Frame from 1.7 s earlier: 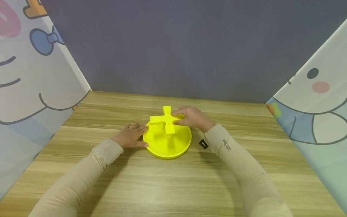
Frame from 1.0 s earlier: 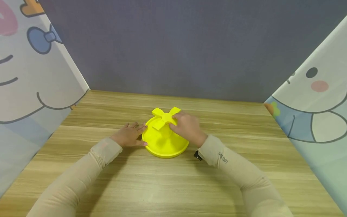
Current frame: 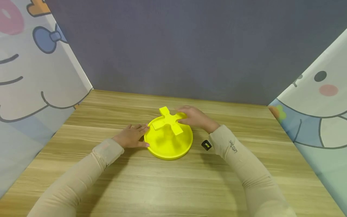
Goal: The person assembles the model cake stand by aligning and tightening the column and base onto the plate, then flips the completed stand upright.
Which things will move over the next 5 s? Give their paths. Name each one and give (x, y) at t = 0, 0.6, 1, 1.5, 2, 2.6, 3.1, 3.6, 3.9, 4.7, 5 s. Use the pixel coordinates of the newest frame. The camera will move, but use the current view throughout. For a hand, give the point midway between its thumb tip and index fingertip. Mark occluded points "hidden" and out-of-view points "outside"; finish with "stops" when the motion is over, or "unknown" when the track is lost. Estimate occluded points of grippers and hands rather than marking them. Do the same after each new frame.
right hand: (176, 117) (176, 125) (175, 128) (175, 130) (180, 115) (183, 127) (182, 133) (174, 122) (172, 123) (171, 124) (172, 120)

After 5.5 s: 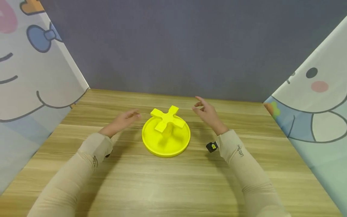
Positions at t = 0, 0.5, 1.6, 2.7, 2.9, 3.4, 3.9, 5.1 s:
yellow cross-shaped base with column: (168, 118) (168, 118) (167, 119) (170, 121) (170, 121) (166, 119) (166, 117) (167, 102)
left hand: (138, 113) (133, 116) (144, 129) (146, 134) (147, 135) (143, 139) (142, 137) (138, 125)
right hand: (194, 101) (190, 119) (186, 133) (188, 136) (188, 136) (186, 138) (188, 137) (191, 133)

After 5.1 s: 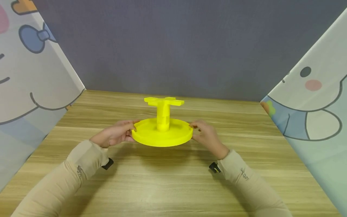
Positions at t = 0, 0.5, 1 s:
yellow cross-shaped base with column: (164, 102) (164, 98) (165, 93)
round yellow cake stand plate: (162, 133) (161, 128) (167, 120)
left hand: (135, 126) (134, 122) (137, 118)
right hand: (188, 133) (186, 132) (191, 126)

